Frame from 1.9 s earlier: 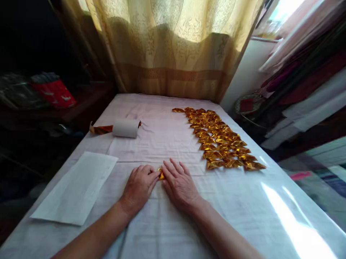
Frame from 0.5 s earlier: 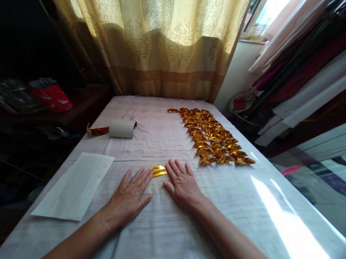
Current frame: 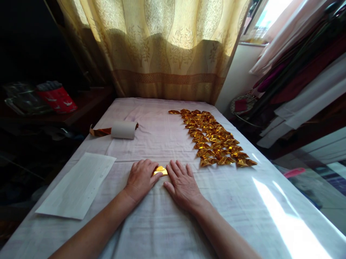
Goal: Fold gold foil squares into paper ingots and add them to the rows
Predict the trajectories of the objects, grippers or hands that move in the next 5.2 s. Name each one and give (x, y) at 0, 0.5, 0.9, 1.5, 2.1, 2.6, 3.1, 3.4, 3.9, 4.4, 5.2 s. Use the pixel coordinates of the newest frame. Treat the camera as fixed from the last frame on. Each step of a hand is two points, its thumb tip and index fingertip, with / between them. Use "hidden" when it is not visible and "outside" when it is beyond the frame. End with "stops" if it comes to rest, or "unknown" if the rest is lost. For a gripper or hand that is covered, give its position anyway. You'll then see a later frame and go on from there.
folded gold foil ingot: (161, 171) (162, 172) (168, 171) (161, 167) (158, 170) (157, 173) (157, 173) (157, 173) (157, 172) (162, 172) (159, 168)
left hand: (161, 173)/(159, 169) (161, 173)/(161, 170) (165, 173)/(164, 176) (157, 174)/(162, 175) (157, 184)/(160, 181) (153, 193)/(160, 185) (153, 194)/(159, 184) (152, 194)/(160, 185) (153, 194)/(160, 186) (155, 192)/(159, 185) (155, 175)/(152, 171)

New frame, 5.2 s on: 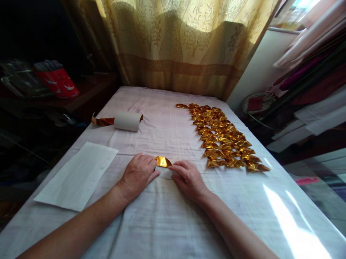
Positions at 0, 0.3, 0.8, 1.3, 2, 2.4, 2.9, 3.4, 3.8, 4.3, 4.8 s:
folded gold foil ingot: (163, 165) (164, 163) (163, 164) (163, 164) (160, 165) (162, 165) (162, 165) (162, 165) (157, 168) (159, 167) (160, 167)
left hand: (158, 172)/(155, 167) (158, 170)/(158, 172) (160, 176)/(159, 171) (159, 183)/(163, 175) (158, 183)/(169, 175) (158, 184)/(168, 174) (158, 184)/(167, 175) (156, 182)/(162, 182) (145, 169)/(144, 168) (153, 173)/(156, 170) (153, 171)/(156, 170)
right hand: (174, 174)/(167, 169) (173, 176)/(167, 171) (177, 174)/(169, 167) (171, 176)/(168, 175) (169, 171)/(168, 168) (170, 170)/(172, 162) (173, 169)/(171, 159) (172, 167)/(170, 161) (170, 168)/(166, 167) (167, 169)/(164, 170) (164, 180)/(163, 172)

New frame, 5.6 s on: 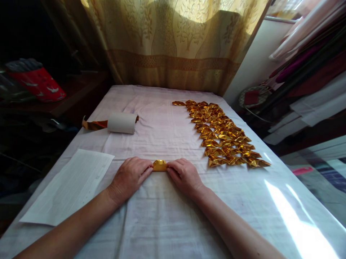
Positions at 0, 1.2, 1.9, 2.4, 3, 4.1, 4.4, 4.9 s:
folded gold foil ingot: (159, 166) (158, 165) (167, 167) (167, 167) (166, 167) (163, 171) stops
left hand: (152, 169)/(152, 168) (150, 168)/(159, 163) (165, 187)/(170, 169) (162, 186)/(169, 168) (160, 181)/(165, 166) (155, 170)/(156, 166) (159, 181)/(162, 172) (158, 192)/(165, 178)
right hand: (168, 168)/(165, 168) (156, 176)/(158, 158) (166, 179)/(167, 160) (166, 180)/(167, 161) (169, 179)/(167, 162) (171, 166)/(174, 169) (166, 173)/(164, 162) (172, 180)/(173, 163)

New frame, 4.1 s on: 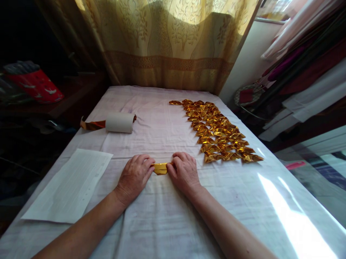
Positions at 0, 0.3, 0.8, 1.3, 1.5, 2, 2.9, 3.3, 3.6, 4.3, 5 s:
folded gold foil ingot: (160, 168) (160, 169) (160, 169) (161, 169) (161, 171) (158, 158) (159, 138) stops
left hand: (152, 167)/(154, 164) (156, 177)/(159, 169) (156, 188)/(162, 174) (152, 187)/(161, 175) (154, 175)/(156, 175) (152, 158)/(151, 162) (153, 143)/(153, 140) (149, 144)/(151, 142) (149, 145)/(151, 141) (149, 143)/(151, 142) (149, 144)/(152, 145)
right hand: (168, 163)/(171, 166) (163, 170)/(161, 159) (169, 176)/(170, 161) (171, 178)/(168, 164) (167, 171)/(167, 163) (167, 157)/(165, 157) (164, 139)/(160, 142) (163, 144)/(160, 137) (165, 144)/(161, 137) (165, 142)/(160, 139) (163, 143)/(158, 142)

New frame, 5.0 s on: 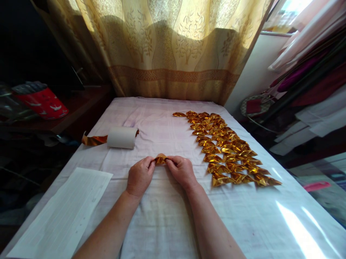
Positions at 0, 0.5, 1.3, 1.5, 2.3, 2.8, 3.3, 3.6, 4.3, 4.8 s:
folded gold foil ingot: (161, 159) (162, 160) (181, 118) stops
gold foil square with white back: hidden hidden hidden hidden (120, 138) (121, 140) (143, 136) (157, 164) (163, 171) (165, 165)
left hand: (153, 163)/(155, 163) (155, 160)/(155, 161) (149, 157)/(152, 162) (149, 157)/(152, 163) (123, 150)/(131, 160) (124, 149)/(131, 159) (126, 149)/(125, 148) (146, 155)/(147, 146) (158, 162)/(158, 164) (155, 163)/(156, 159)
right hand: (167, 161)/(162, 159) (171, 158)/(169, 159) (187, 116)/(188, 118) (187, 116)/(188, 118) (127, 140)/(131, 126) (129, 141)/(128, 134) (153, 136)/(150, 136) (167, 156)/(167, 164) (173, 155)/(170, 156) (183, 151)/(178, 152)

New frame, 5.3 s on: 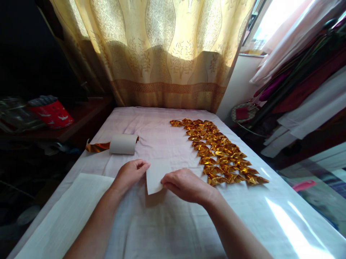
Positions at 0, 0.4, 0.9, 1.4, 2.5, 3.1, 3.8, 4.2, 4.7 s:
gold foil square with white back: (158, 177) (158, 183) (163, 181) stops
left hand: (150, 165)/(148, 168) (155, 174)/(155, 169) (155, 177)/(158, 159) (158, 169)/(159, 159) (157, 173)/(154, 175) (156, 174)/(155, 176) (157, 174)/(157, 177) (161, 182)/(157, 179) (160, 183)/(157, 179)

